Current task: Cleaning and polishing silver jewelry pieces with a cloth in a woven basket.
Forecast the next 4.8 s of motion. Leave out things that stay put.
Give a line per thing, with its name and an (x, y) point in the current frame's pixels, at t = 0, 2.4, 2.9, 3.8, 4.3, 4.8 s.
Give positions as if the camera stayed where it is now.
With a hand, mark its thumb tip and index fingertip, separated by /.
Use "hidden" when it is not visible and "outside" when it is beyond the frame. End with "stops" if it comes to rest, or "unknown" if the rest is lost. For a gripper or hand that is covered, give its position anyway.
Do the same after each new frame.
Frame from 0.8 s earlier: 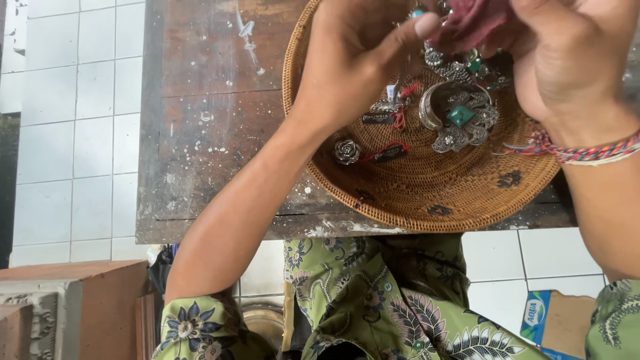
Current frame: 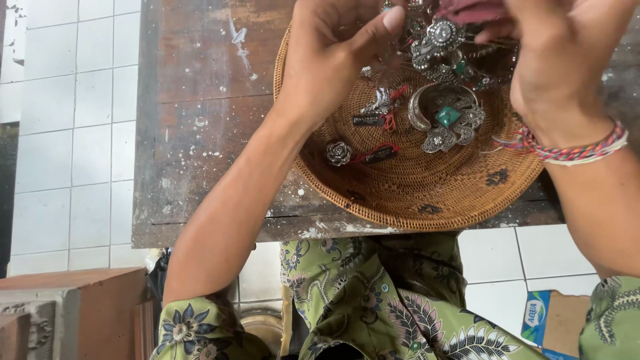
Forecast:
maroon polishing cloth: (472, 10) (413, 79) (447, 35) (417, 79) (397, 104) (423, 46)
silver chain necklace with turquoise pendant and tags: (390, 60) (358, 70) (389, 76) (396, 76) (345, 70) (330, 79)
left hand: (405, 18)/(399, 40) (340, 16)/(350, 33) (404, 17)/(411, 22) (410, 3)/(368, 68) unknown
right hand: outside/(493, 2) (422, 83)/(432, 62) (446, 37)/(463, 43) (415, 66)/(440, 80) (391, 100)/(417, 102) (429, 37)/(429, 36)

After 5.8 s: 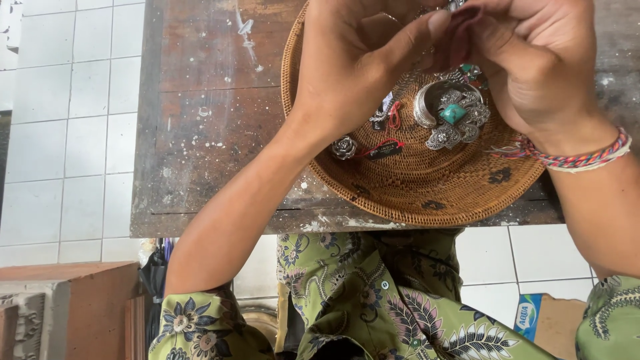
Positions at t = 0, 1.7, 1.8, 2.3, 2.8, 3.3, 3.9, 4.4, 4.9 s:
maroon polishing cloth: (458, 36) (415, 66) (431, 45) (465, 14) (438, 27) (458, 44) (460, 64) (427, 84) (422, 79)
silver chain necklace with turquoise pendant and tags: (404, 80) (361, 57) (364, 63) (409, 74) (414, 91) (418, 76) (426, 80) (416, 66) (429, 59)
left hand: (447, 19)/(452, 22) outside outside/(351, 36) (435, 10)/(424, 25) (448, 28)/(420, 38) (456, 10)/(438, 23) (457, 26)/(431, 26) (438, 4)/(418, 18) (438, 3)/(415, 16)
right hand: (464, 21)/(453, 28) (421, 67)/(420, 60) (437, 39)/(439, 36) (484, 1)/(477, 12) (435, 45)/(440, 57) (431, 55)/(455, 43) (449, 68)/(453, 75) (428, 79)/(417, 80) (434, 92)/(420, 69)

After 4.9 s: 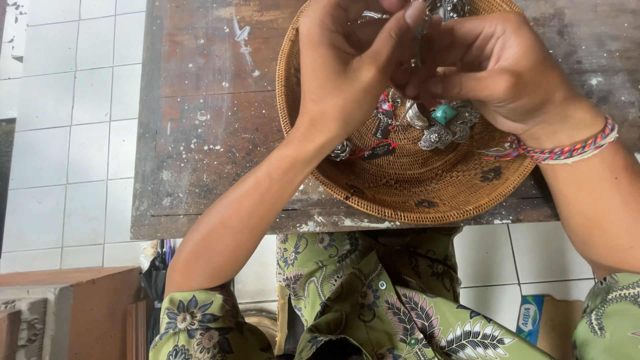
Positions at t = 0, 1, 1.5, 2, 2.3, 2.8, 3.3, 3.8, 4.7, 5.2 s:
maroon polishing cloth: (412, 80) (404, 113) (396, 115) (391, 74) (424, 40) (442, 28) (444, 41) (429, 67) (424, 88) (422, 89)
silver chain necklace with turquoise pendant and tags: (416, 60) (386, 67) (369, 73) (353, 86) (367, 71) (395, 80) (394, 76) (405, 71) (404, 80) (402, 84)
left hand: (420, 7)/(400, 19) outside/(389, 1) unknown
right hand: (424, 92)/(410, 70) (408, 112)/(397, 111) (397, 131)/(393, 128) (401, 92)/(377, 80) (428, 43)/(402, 35) (439, 45)/(434, 42) (437, 66)/(431, 30) (416, 69)/(416, 67) (416, 70)/(412, 75) (417, 73)/(412, 76)

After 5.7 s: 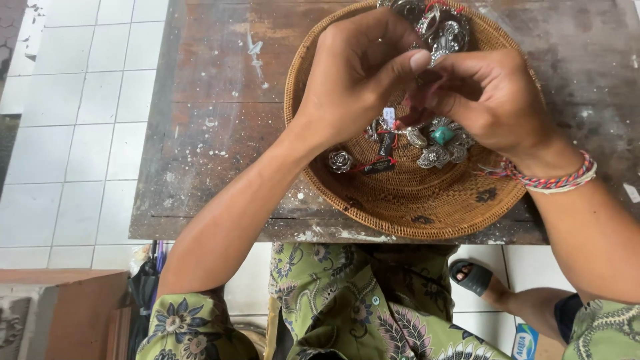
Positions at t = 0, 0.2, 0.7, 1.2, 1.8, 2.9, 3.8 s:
maroon polishing cloth: (422, 96) (423, 95) (424, 93) (428, 82) (426, 97) (436, 44) (426, 85)
silver chain necklace with turquoise pendant and tags: (404, 102) (404, 110) (404, 96) (405, 104) (407, 81) (408, 89) (410, 96)
left hand: (428, 56)/(415, 62) (433, 56)/(416, 63) (440, 59)/(434, 55) (430, 49)/(427, 46) (386, 7)/(385, 12) (426, 45)/(423, 40) (446, 50)/(443, 47)
right hand: (417, 97)/(416, 103) (419, 98)/(414, 100) (414, 96)/(408, 101) (425, 86)/(423, 90) (413, 108)/(417, 107) (456, 63)/(433, 37) (418, 95)/(424, 83)

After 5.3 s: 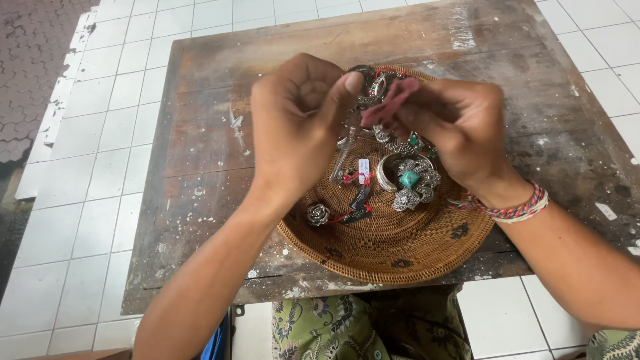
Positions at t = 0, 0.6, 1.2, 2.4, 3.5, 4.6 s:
maroon polishing cloth: (391, 104) (387, 130) (380, 138) (372, 176) (387, 100) (397, 133)
silver chain necklace with turquoise pendant and tags: (346, 145) (375, 154) (360, 119) (327, 145) (351, 158) (383, 145)
left hand: (359, 77)/(350, 96) (382, 106)/(368, 120) (342, 26)/(338, 53) (284, 60)/(287, 80) (361, 111)/(352, 125) (391, 144)/(383, 143)
right hand: (389, 108)/(382, 111) (375, 144)/(383, 142) (376, 145)/(404, 160) (362, 185)/(369, 181) (416, 122)/(391, 116) (400, 131)/(392, 118)

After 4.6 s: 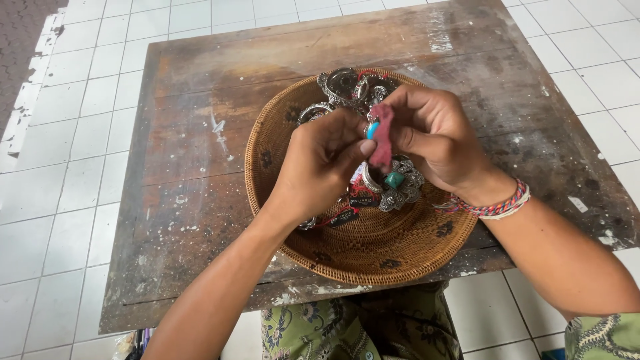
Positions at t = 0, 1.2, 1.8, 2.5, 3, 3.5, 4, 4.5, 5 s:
maroon polishing cloth: (382, 136) (374, 139) (380, 133) (371, 123) (371, 130) (376, 131) (373, 136) stops
silver chain necklace with turquoise pendant and tags: (368, 148) (355, 160) (362, 164) (352, 156) (362, 159) (361, 153) (357, 158) stops
left hand: (376, 146)/(369, 145) (375, 157)/(371, 145) (364, 158)/(365, 155) (364, 153)/(363, 149) (362, 157)/(360, 150) (366, 155)/(362, 150) (367, 158)/(365, 150) (360, 158)/(359, 156) (372, 158)/(366, 150)
right hand: (385, 134)/(376, 121) (366, 151)/(375, 138) (368, 140)/(379, 140) (368, 143)/(370, 136) (366, 140)/(378, 146) (372, 131)/(380, 144) (369, 136)/(381, 146) (366, 152)/(381, 148) (371, 135)/(383, 147)

